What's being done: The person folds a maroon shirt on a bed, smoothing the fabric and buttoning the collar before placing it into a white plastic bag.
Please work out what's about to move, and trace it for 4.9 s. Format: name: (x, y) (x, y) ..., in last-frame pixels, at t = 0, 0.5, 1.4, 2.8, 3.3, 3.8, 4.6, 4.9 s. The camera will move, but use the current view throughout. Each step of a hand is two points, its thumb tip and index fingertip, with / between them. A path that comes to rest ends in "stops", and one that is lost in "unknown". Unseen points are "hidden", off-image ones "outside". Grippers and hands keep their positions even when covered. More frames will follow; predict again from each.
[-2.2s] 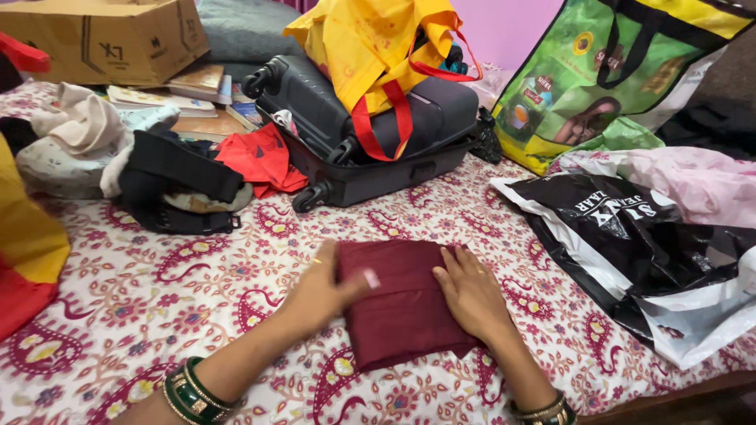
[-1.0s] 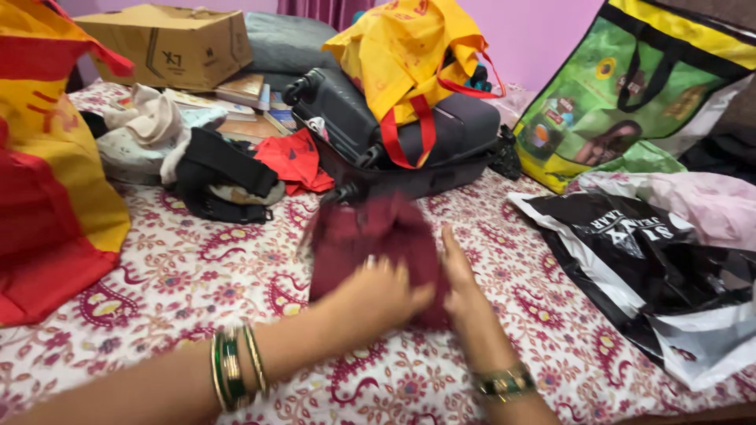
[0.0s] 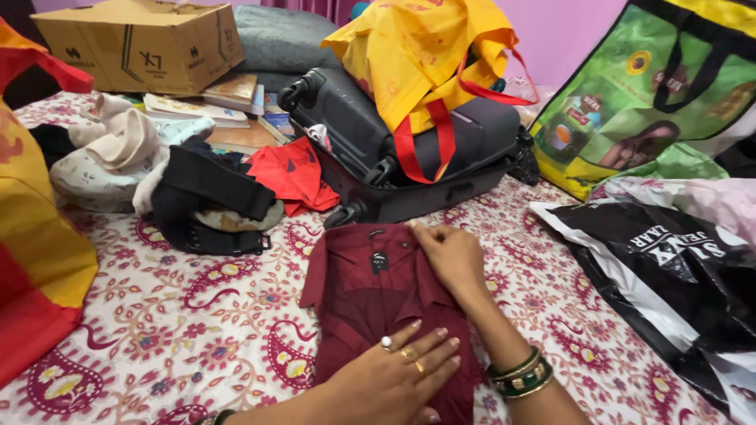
maroon shirt: (387, 321) (383, 326) (389, 337) (387, 330) (387, 333) (380, 339) (386, 335) (390, 328)
left hand: (432, 418)/(449, 361) (427, 417)/(453, 380) (303, 335)/(285, 342) (319, 294)/(317, 279) (313, 299)/(302, 294) (334, 280)/(328, 280) (353, 375)/(343, 353) (380, 384)/(377, 324)
right hand: (411, 228)/(427, 250) (398, 244)/(420, 258) (461, 322)/(466, 343) (461, 317)/(479, 302) (455, 323)/(460, 309) (360, 266)/(337, 234) (368, 243)/(370, 259) (332, 241)/(345, 226)

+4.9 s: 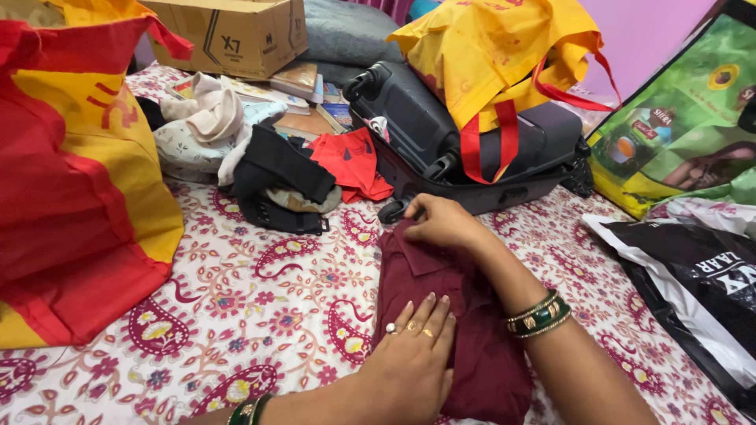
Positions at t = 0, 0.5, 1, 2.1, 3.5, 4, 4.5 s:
left hand: (448, 373)/(447, 315) (482, 397)/(461, 311) (481, 407)/(456, 317) outside/(444, 325) (460, 381)/(490, 343) outside/(516, 366) outside/(497, 375)
right hand: (401, 232)/(413, 219) (395, 232)/(402, 231) (386, 246)/(398, 240) (376, 241)/(384, 233) (507, 257)/(496, 265) (508, 230)/(501, 233) (489, 262)/(476, 254)

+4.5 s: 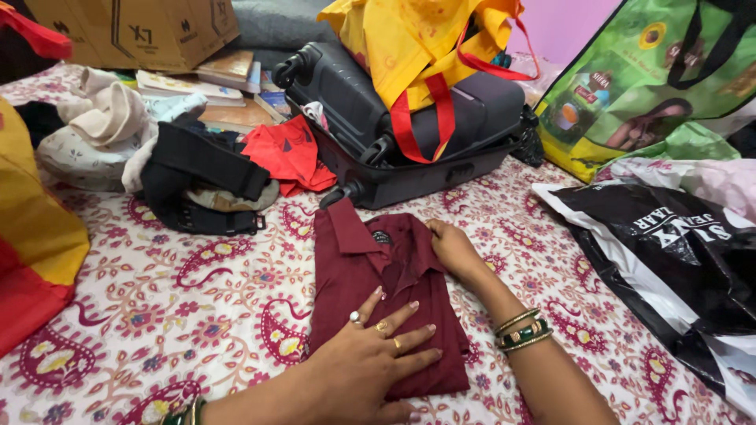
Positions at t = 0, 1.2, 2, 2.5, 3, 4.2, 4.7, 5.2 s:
maroon shirt: (387, 297) (388, 295) (386, 306) (374, 313) (383, 310) (381, 306) stops
left hand: (408, 417)/(431, 354) (339, 218)/(340, 204) (367, 292)/(365, 286) (369, 293)/(378, 287) (374, 299)/(369, 297) (383, 286)/(381, 298) (383, 287)/(383, 298) (386, 297)/(384, 305)
right hand: (436, 239)/(423, 233) (430, 227)/(429, 214) (412, 287)/(420, 295) (380, 304)/(406, 296) (409, 300)/(409, 310) (395, 297)/(399, 298) (405, 297)/(393, 298) (385, 305)/(392, 304)

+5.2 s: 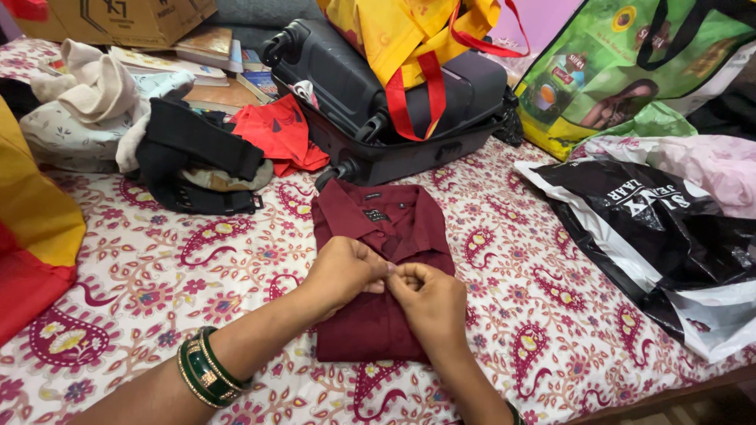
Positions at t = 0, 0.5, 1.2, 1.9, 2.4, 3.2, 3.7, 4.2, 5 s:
maroon shirt: (383, 274) (384, 276) (384, 280) (395, 279) (383, 269) (452, 233) (573, 217) (521, 338) (601, 254)
left hand: (392, 266)/(389, 274) (388, 260)/(382, 277) (386, 239)/(391, 226) (392, 286)/(409, 247) (314, 199)/(307, 223) (427, 191)/(410, 93) (520, 190)/(534, 180) (466, 395)/(505, 366) (599, 229)/(571, 155)
right hand: (392, 273)/(397, 272) (395, 278)/(396, 271) (431, 287)/(422, 270) (375, 409)/(392, 332) (454, 235)/(446, 251) (530, 210)/(520, 147) (607, 225)/(684, 187) (548, 423)/(565, 358) (646, 288)/(661, 261)

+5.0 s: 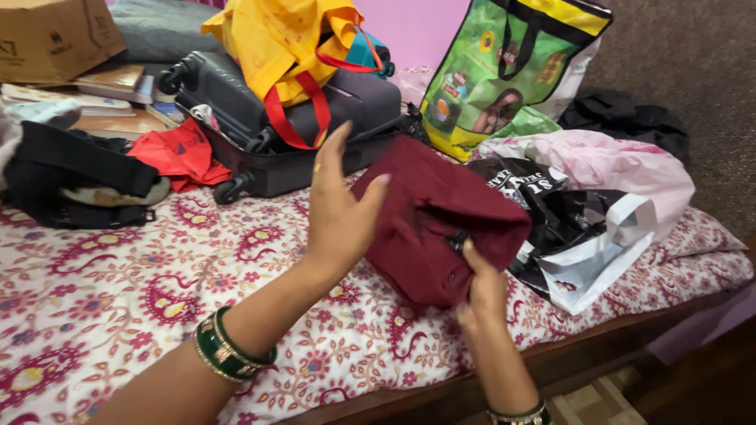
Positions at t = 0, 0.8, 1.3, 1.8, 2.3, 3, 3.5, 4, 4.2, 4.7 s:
maroon shirt: (435, 220) (414, 271) (418, 284) (498, 272) (686, 376) (673, 382) (626, 377) (646, 391) (606, 358) (554, 287)
black and white plastic bag: (555, 222) (555, 222) (555, 222) (555, 222) (555, 222) (536, 226) (526, 230) (513, 254) (506, 251) (510, 237)
left hand: (384, 186)/(350, 130) (408, 279)/(404, 281) (406, 284)/(389, 274) (472, 322)/(467, 271) outside/(649, 405) (574, 228)/(569, 221) (520, 195)/(553, 178) (557, 220)/(554, 216) (565, 199)/(587, 187) (546, 205)/(561, 185)
right hand: (466, 242)/(479, 220) (459, 256)/(452, 265) (459, 280)/(463, 262) (505, 317)/(492, 308) (648, 395)/(630, 381) (648, 394)/(661, 378) (608, 402)/(615, 381) outside/(654, 418) outside/(636, 384) (588, 349)/(587, 304)

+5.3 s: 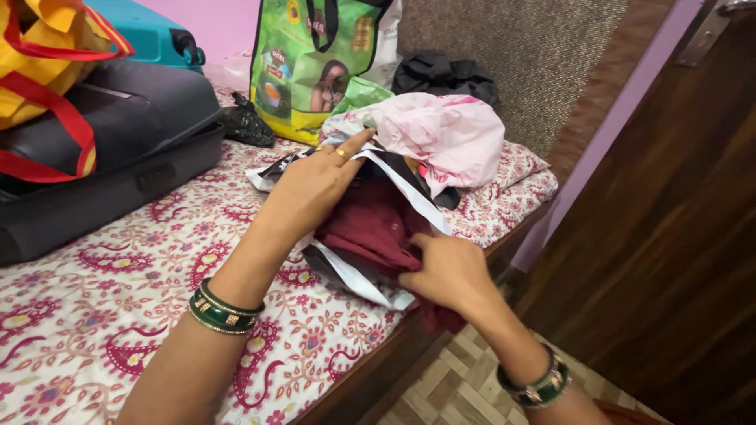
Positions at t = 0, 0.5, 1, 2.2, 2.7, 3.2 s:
maroon shirt: (378, 234) (379, 214) (344, 214) hidden hidden (343, 198)
black and white plastic bag: (357, 213) (355, 213) (352, 208) (352, 203) (345, 200) (343, 208)
left hand: (342, 177)/(349, 163) (343, 181)/(343, 174) (343, 179)/(357, 158) (351, 193)/(366, 179) (312, 181)/(329, 148) (296, 175)/(320, 146)
right hand: (405, 282)/(414, 243) (395, 223)/(413, 218) (334, 155)/(341, 144) (330, 173)/(340, 159) (301, 171)/(310, 145) (367, 210)/(362, 187)

